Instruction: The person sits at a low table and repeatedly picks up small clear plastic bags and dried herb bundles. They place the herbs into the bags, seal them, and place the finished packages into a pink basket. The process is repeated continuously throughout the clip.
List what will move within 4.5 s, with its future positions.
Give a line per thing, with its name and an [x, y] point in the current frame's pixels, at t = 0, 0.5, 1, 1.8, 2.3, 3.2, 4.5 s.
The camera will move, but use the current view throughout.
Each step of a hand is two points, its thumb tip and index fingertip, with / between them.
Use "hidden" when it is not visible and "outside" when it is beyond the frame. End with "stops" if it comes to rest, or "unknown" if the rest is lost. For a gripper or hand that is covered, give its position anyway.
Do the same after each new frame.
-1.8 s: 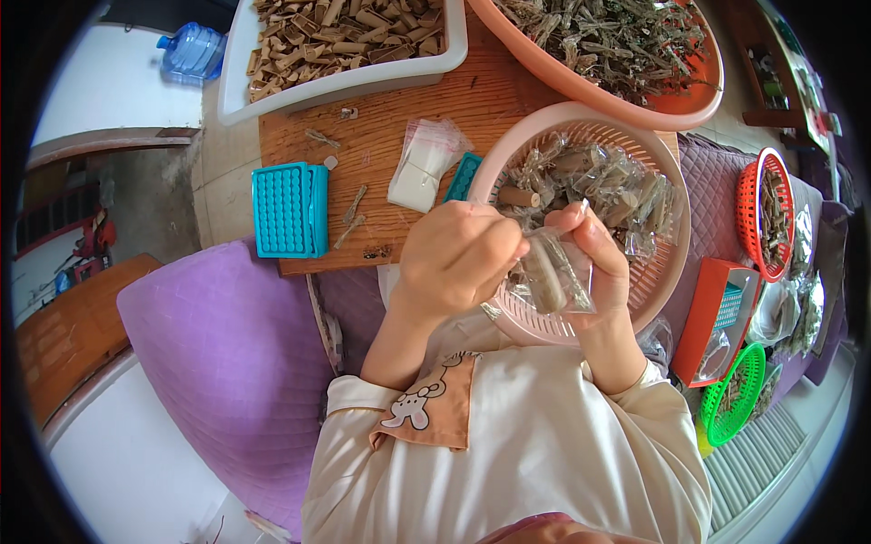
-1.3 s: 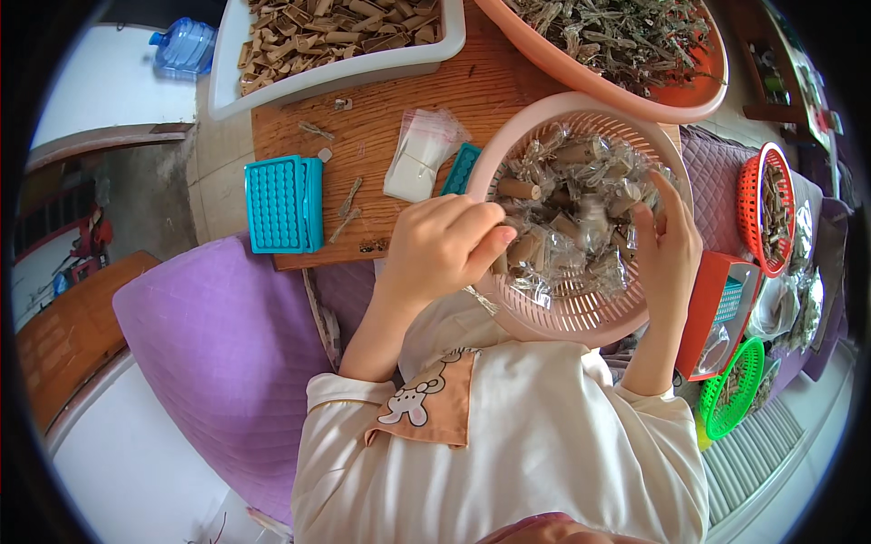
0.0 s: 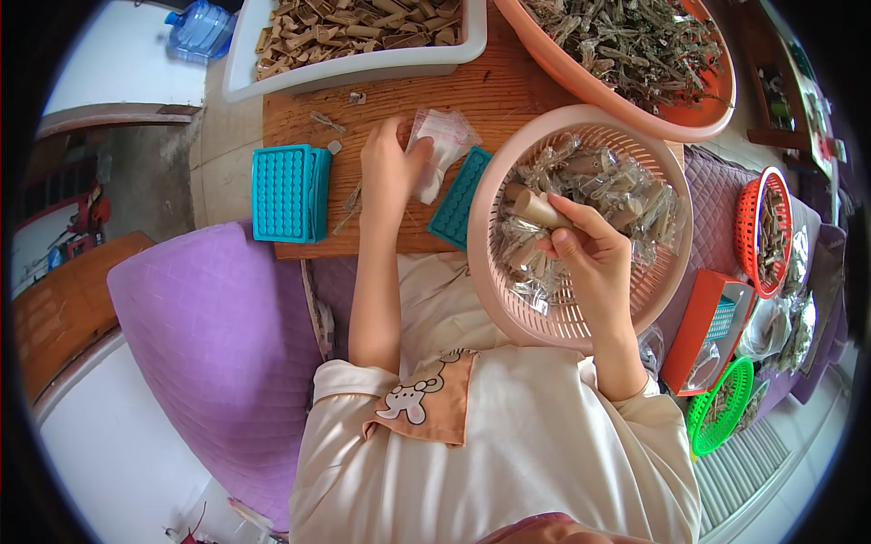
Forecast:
tan herb stick bundle: [539, 211] [545, 209] [550, 200] [510, 238] [517, 234] [518, 233] [542, 282]
small clear plastic bag: [427, 141] [409, 97] [475, 192] [488, 237] [515, 237] [527, 232] [546, 274]
left hand: [421, 135]/[407, 124] [406, 112]/[401, 110] [471, 224]/[460, 184] [501, 259]/[502, 209] [524, 250]/[513, 184] [526, 239]/[515, 189] [525, 243]/[515, 240]
right hand: [552, 232]/[547, 199] [561, 227]/[558, 200] [562, 225]/[576, 184] [538, 240]/[531, 219] [530, 236]/[542, 203] [541, 232]/[532, 203] [572, 247]/[545, 234]

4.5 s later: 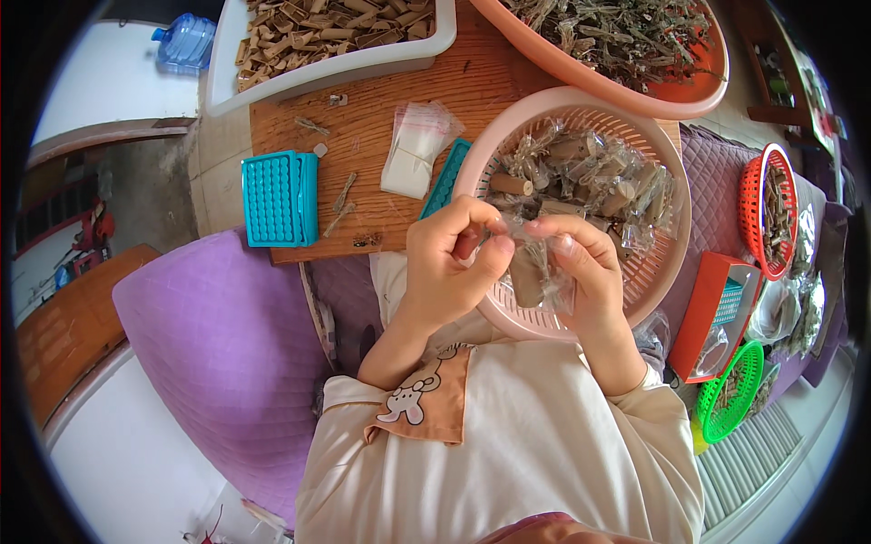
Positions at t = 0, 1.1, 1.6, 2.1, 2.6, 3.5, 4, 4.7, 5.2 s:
tan herb stick bundle: [528, 275] [537, 282] [514, 248] [514, 248] [514, 248] [514, 248] [514, 248] [514, 248] hidden
small clear plastic bag: [532, 267] [548, 279] [522, 253] [522, 253] [522, 253] [522, 253] [522, 253] [522, 253] hidden
brown herb stick bundle: [510, 185] [510, 185] [510, 185] [510, 185] [505, 182] [507, 190] [544, 187] [494, 212] [496, 223]
small clear plastic bag: hidden hidden hidden hidden [417, 138] [388, 112] [418, 194] [460, 222] [471, 231]
left hand: [504, 237]/[495, 234] [518, 247]/[514, 237] [411, 253]/[430, 248] [427, 209]/[449, 234] [404, 142]/[389, 136] [386, 132]/[385, 126] [414, 189]/[405, 169] [454, 240]/[442, 200] [495, 249]/[474, 207]
right hand: [555, 238]/[524, 226] [573, 228]/[568, 254] [558, 222]/[569, 192] [537, 172]/[530, 159] [520, 201]/[522, 179] [513, 207]/[508, 184] [558, 171]/[556, 152] [502, 209]/[506, 193] [493, 208]/[503, 189]

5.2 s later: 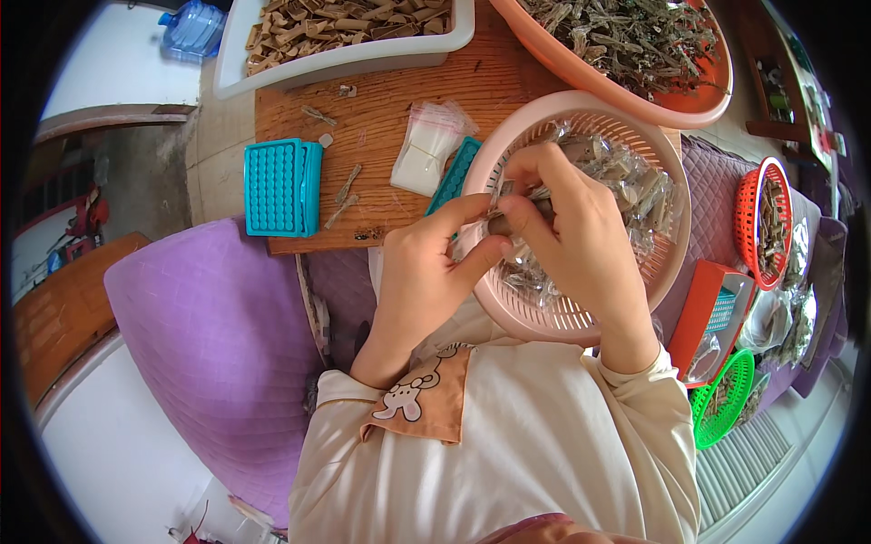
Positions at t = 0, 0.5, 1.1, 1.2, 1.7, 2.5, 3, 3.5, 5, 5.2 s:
brown herb stick bundle: [509, 218] [523, 218] [524, 229] [523, 226] [519, 234] [512, 233] [507, 246] [512, 237] [523, 322] [497, 258]
small clear plastic bag: [483, 224] [511, 221] [523, 218] [522, 216] [517, 231] [511, 234] [506, 246] [511, 232] [523, 320] [501, 256]
left hand: [505, 244]/[486, 201] [520, 238]/[505, 205] [515, 229]/[493, 180] [522, 235]/[495, 172] [512, 237]/[496, 208] [497, 229]/[502, 199] [491, 206]/[501, 186] [335, 171]/[334, 159] [191, 246]/[215, 217] [122, 131]/[112, 125]
right hand: [508, 202]/[518, 184] [535, 215]/[533, 181] [538, 238]/[517, 181] [536, 234]/[512, 188] [522, 229]/[506, 196] [517, 208]/[502, 183] [514, 222]/[501, 206] [530, 217]/[512, 205] [514, 279]/[541, 298] [554, 271]/[555, 243]

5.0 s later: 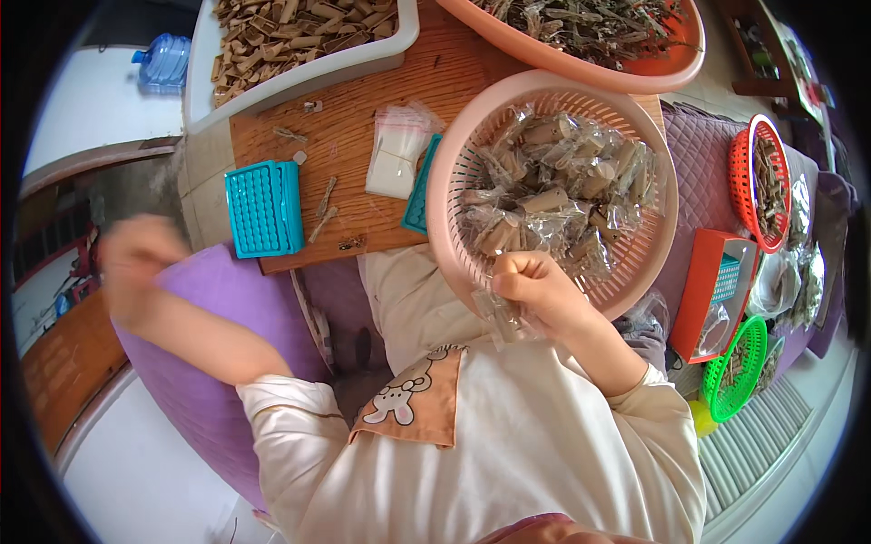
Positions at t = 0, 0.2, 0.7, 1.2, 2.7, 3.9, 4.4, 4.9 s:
brown herb stick bundle: [505, 316] [472, 255] [487, 240] [487, 240] hidden hidden hidden hidden
small clear plastic bag: [506, 313] [476, 252] [491, 239] [491, 239] hidden hidden hidden hidden
thick brown herb stick: hidden hidden [589, 219] [664, 243] [519, 248] [565, 199] [532, 201] [532, 207]
small clear plastic bag: hidden hidden hidden [374, 116] [473, 228] [480, 211] [483, 221] [472, 231]
left hand: [183, 289]/[200, 259] [109, 188]/[99, 183] [343, 171]/[340, 157] [370, 128]/[364, 135] [450, 217]/[460, 207] [463, 233]/[453, 202] [481, 249]/[470, 206] [496, 262]/[481, 203]
right hand: [487, 274]/[518, 289] [529, 260]/[524, 232] [593, 230]/[595, 206] [676, 239]/[660, 211] [494, 270]/[497, 238] [557, 217]/[582, 177] [529, 224]/[540, 173] [528, 228]/[536, 183]

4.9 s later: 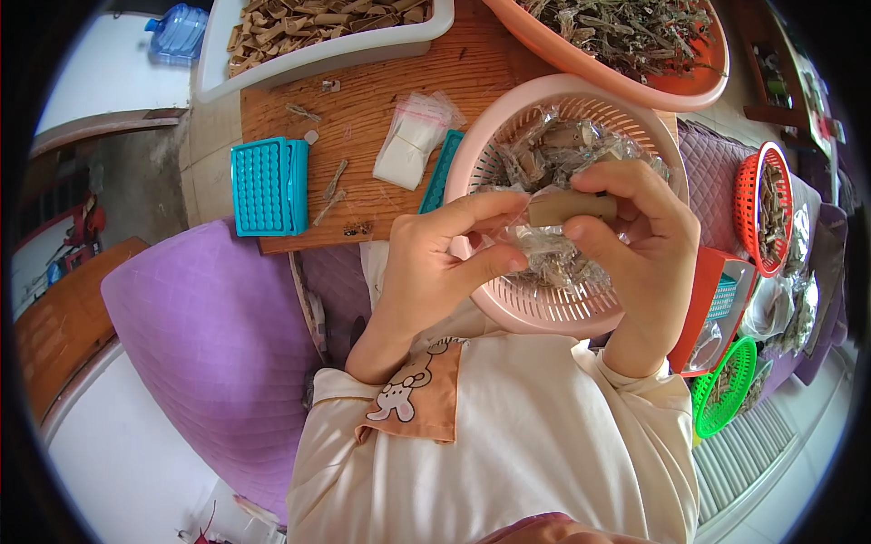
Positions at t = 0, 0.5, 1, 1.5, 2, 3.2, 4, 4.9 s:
thick brown herb stick: [572, 208] [523, 215] [515, 221] [514, 239] [513, 258] [531, 220] [536, 179] [536, 179]
small clear plastic bag: [504, 224] [508, 218] [518, 215] [514, 228] [510, 240] [532, 217] [539, 179] [539, 179]
tan herb stick bundle: hidden hidden hidden hidden hidden [610, 220] [627, 220] [553, 238]
left hand: [525, 259]/[517, 197] [527, 243]/[517, 189] [527, 239]/[511, 183] [500, 217]/[510, 203] [440, 199]/[454, 195] [490, 210]/[508, 180] [492, 233]/[525, 224] [497, 292]/[501, 261]
right hand: [565, 229]/[578, 185] [533, 260]/[534, 204] [543, 208]/[529, 169] [518, 234]/[511, 205] [538, 238]/[524, 213] [615, 231]/[620, 209] [627, 234]/[652, 216] [537, 246]/[544, 221]

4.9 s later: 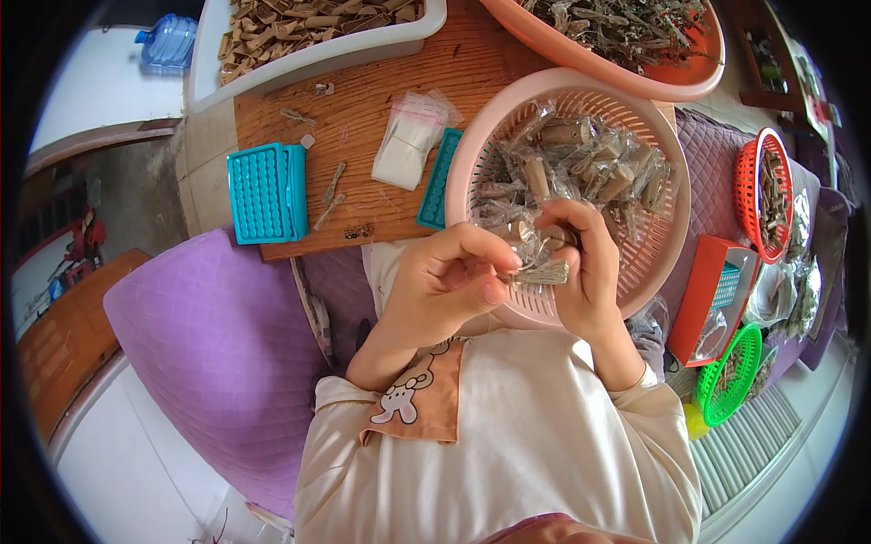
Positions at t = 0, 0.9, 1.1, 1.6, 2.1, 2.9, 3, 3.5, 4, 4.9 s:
tan herb stick bundle: [555, 235] [518, 232] [535, 219] [545, 205] [550, 186] [508, 179] [506, 179] [478, 200] [500, 209] [509, 219]
small clear plastic bag: hidden hidden hidden [410, 125] [369, 92] [474, 177] [477, 180] [477, 198] [506, 195] [503, 218]
dried green herb sprig: [539, 273] [522, 258] [513, 232] hidden hidden hidden hidden hidden hidden hidden
left hand: [501, 293]/[504, 261] [512, 261]/[500, 239] [493, 223]/[463, 195] [395, 123]/[385, 125] [378, 112]/[378, 106] [464, 222]/[453, 175] [471, 222]/[461, 174] [491, 209]/[477, 170] [501, 200]/[472, 164] [355, 174]/[352, 167]
right hand: [540, 244]/[545, 218] [524, 246]/[519, 216] [535, 232]/[528, 206] [542, 216]/[538, 192] [549, 204]/[544, 177] [526, 192]/[529, 153] [523, 198]/[522, 156] [490, 237]/[496, 184] [525, 189]/[512, 167] [524, 219]/[508, 196]

